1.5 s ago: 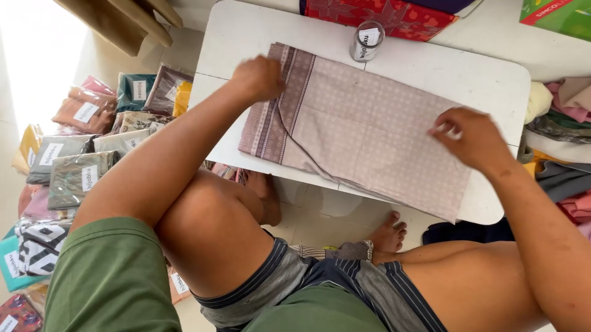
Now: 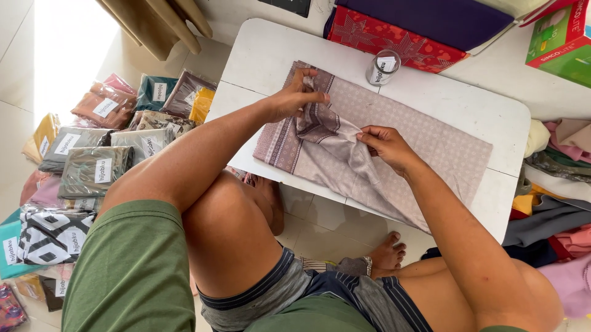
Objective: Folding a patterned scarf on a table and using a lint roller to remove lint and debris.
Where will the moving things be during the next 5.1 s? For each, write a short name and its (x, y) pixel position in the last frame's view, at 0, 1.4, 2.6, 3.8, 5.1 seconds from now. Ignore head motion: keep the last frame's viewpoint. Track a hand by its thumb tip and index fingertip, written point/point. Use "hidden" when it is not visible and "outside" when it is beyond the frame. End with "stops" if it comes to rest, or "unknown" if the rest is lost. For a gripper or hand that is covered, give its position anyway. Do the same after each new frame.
mauve patterned scarf: (372, 150) (385, 150) (371, 143) stops
blue lint roller: hidden hidden outside (580, 16) (474, 143)
left hand: (326, 98)/(317, 77) (259, 145)/(262, 142) (295, 151)/(313, 90) (283, 96)/(283, 73) (302, 137)/(303, 115)
right hand: (360, 137)/(355, 137) (433, 169)/(430, 162) (443, 211)/(454, 146) outside (486, 163)/(495, 152)

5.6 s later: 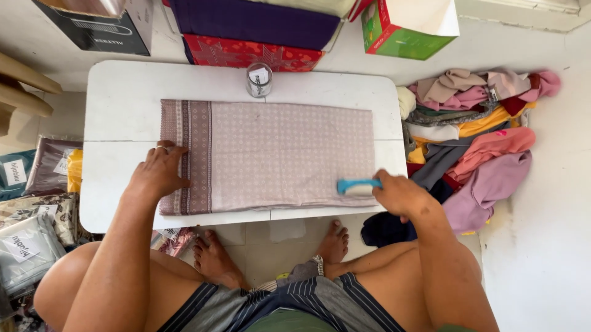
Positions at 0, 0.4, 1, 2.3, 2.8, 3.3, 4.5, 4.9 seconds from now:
blue lint roller: (364, 186) (367, 181) (340, 168) (297, 145) (201, 140) (202, 122) (347, 158) (348, 141)
left hand: (189, 184)/(181, 152) (184, 189)/(180, 147) (176, 165)/(182, 140) (164, 150)/(157, 136) (162, 152)/(155, 133) (161, 145)/(157, 122) (197, 164)/(182, 126) (197, 172)/(180, 128)
right hand: (378, 189)/(381, 183) (379, 184)/(383, 178) (347, 179)/(337, 165) (298, 154)/(291, 141) (200, 148)/(190, 136) (205, 129)/(190, 117) (359, 169)/(364, 157) (358, 151)/(366, 139)

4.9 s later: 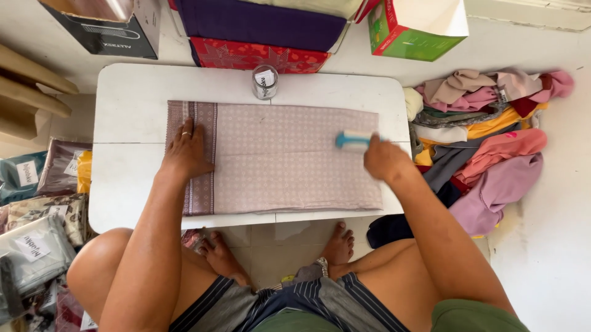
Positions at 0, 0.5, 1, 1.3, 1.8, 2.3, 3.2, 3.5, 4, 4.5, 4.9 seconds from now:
blue lint roller: (359, 141) (370, 120) (364, 140) (369, 175) (371, 195) (278, 179) (280, 178) (190, 192) (272, 143) (240, 134) (204, 128)
left hand: (213, 169)/(197, 127) (209, 166)/(195, 129) (213, 176)/(196, 133) (206, 188)/(202, 138) (206, 197)/(204, 142) (208, 199)/(207, 146) (195, 166)/(186, 138) (187, 153)/(181, 122) (184, 147)/(183, 125) (177, 158)/(173, 132) (177, 164)/(169, 129)
right hand: (370, 150)/(378, 139) (376, 139)/(384, 125) (374, 154)/(380, 147) (386, 180)/(389, 177) (387, 190)/(387, 185) (302, 188)/(285, 172) (299, 182)/(284, 174) (201, 193)/(190, 188) (284, 144)/(277, 137) (260, 136)/(244, 125) (226, 130)/(211, 123)

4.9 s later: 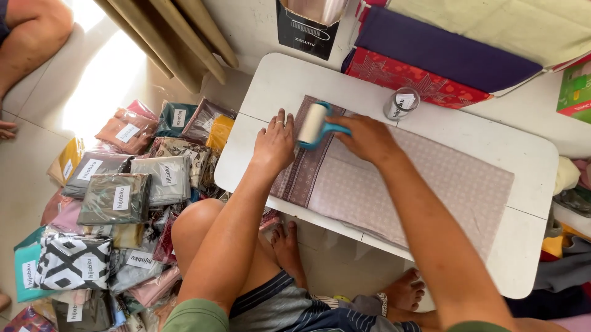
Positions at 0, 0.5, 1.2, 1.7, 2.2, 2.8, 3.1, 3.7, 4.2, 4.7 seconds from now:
blue lint roller: (321, 125) (384, 139) (473, 210) (465, 209) (473, 190) (440, 223) (475, 255) (463, 242) (481, 253) (482, 250)
left hand: (283, 148)/(288, 115) (303, 143)/(314, 116) (311, 152)/(309, 132) (311, 154)/(309, 134) (321, 158)/(323, 135) (375, 209)/(393, 182) (366, 224)/(392, 181) (364, 226)/(393, 178) (362, 228)/(393, 178) (368, 211)/(389, 168)
right hand: (340, 134)/(329, 123) (407, 156)/(396, 134) (498, 230)/(503, 213) (481, 228)/(489, 223) (477, 214)/(489, 203) (466, 245)/(452, 222) (504, 276)/(481, 253) (489, 261)/(467, 238) (512, 279)/(489, 247) (514, 275)/(495, 247)

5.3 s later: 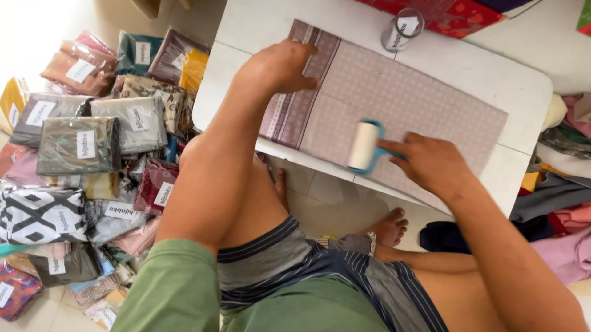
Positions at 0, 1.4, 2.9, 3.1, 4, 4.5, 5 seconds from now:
blue lint roller: (374, 148) (316, 83) (502, 153) (472, 161) (498, 115) (473, 193) (424, 170)
left hand: (313, 84)/(315, 44) (294, 46)/(297, 44) (297, 73)/(294, 58) (298, 72)/(295, 58) (294, 71)/(293, 55) (294, 80)/(289, 72) (275, 124)/(272, 117)
right hand: (392, 158)/(379, 143) (336, 94)/(324, 78) (520, 182)/(518, 157) (481, 173)/(484, 162) (496, 141)/(506, 125) (480, 202)/(481, 189) (451, 193)/(435, 171)

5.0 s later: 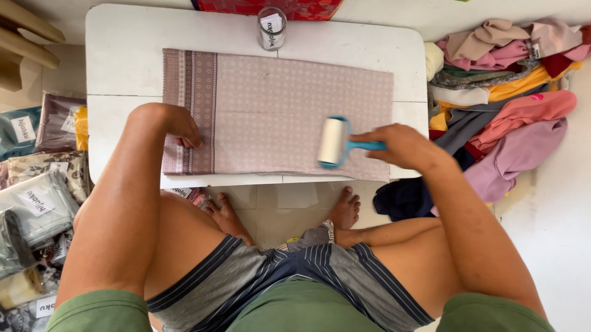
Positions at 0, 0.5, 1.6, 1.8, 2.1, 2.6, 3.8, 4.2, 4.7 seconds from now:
blue lint roller: (344, 144) (366, 153) (263, 114) (199, 116) (210, 111) (193, 88) (388, 81) (381, 147) (463, 51)
left hand: (196, 151)/(193, 144) (197, 113)/(186, 102) (190, 90)/(190, 81) (185, 84)/(189, 79) (180, 81)/(184, 79) (176, 84)/(171, 49) (206, 101)/(194, 76) (206, 100)/(195, 77) (211, 99)/(201, 79)
right hand: (371, 156)/(353, 142) (395, 164)/(374, 148) (284, 117)/(270, 110) (225, 119)/(206, 111) (239, 117)/(220, 104) (218, 95)/(199, 85) (391, 105)/(397, 84) (395, 162)/(397, 149) (480, 98)/(481, 64)

